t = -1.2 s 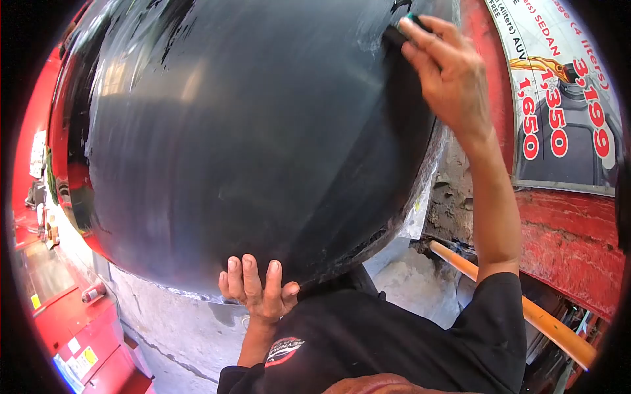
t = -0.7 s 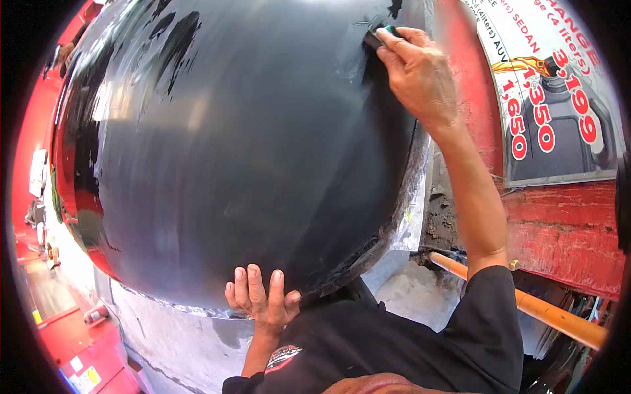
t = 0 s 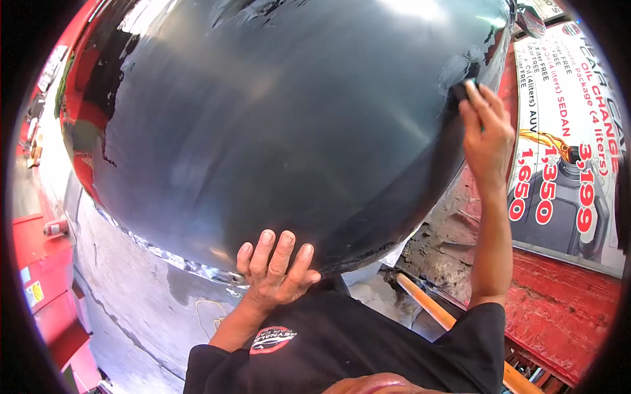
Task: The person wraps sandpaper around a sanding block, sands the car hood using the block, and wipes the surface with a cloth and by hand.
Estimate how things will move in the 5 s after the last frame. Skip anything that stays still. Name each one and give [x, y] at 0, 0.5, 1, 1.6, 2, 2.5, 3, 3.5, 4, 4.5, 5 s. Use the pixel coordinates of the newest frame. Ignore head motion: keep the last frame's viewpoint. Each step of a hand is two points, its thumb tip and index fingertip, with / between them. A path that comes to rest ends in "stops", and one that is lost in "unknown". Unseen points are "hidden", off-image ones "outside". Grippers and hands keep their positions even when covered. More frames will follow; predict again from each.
green sanding block wrapped in sandpaper: [465, 90] [471, 70] [480, 53] [467, 73] [461, 65] [459, 81] [475, 80] [486, 76] [487, 74] [483, 55] [471, 68]
left hand: [316, 275]/[307, 245] [316, 275]/[306, 246] [315, 280]/[306, 248] [315, 276]/[308, 247] [316, 277]/[309, 247] [317, 277]/[305, 246] [318, 276]/[306, 246] [322, 275]/[308, 246] [332, 277]/[315, 247] [327, 281]/[310, 247] [321, 298]/[312, 265]
right hand: [466, 95]/[470, 77] [471, 79]/[475, 63] [479, 62]/[482, 50] [471, 81]/[477, 63] [466, 76]/[469, 57] [460, 91]/[466, 70] [472, 92]/[477, 84] [479, 83]/[482, 77] [484, 83]/[485, 77] [482, 65]/[486, 52] [473, 77]/[477, 62]

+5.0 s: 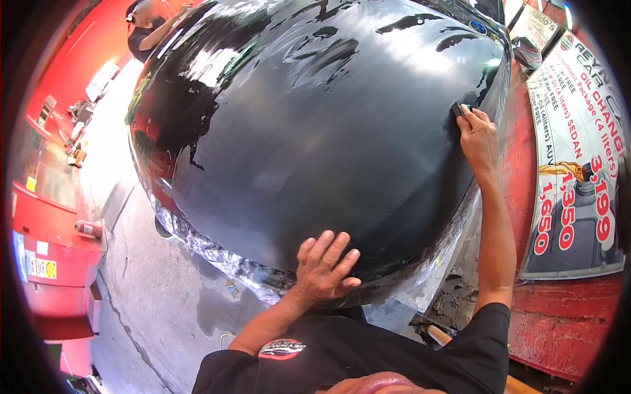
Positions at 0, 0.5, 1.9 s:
green sanding block wrapped in sandpaper: [460, 110] [454, 117] [416, 90]
left hand: [360, 279]/[355, 252] [251, 241]/[248, 220] [406, 77]/[409, 78]
right hand: [462, 116]/[465, 105] [453, 121]/[459, 110] [413, 123]/[428, 91]

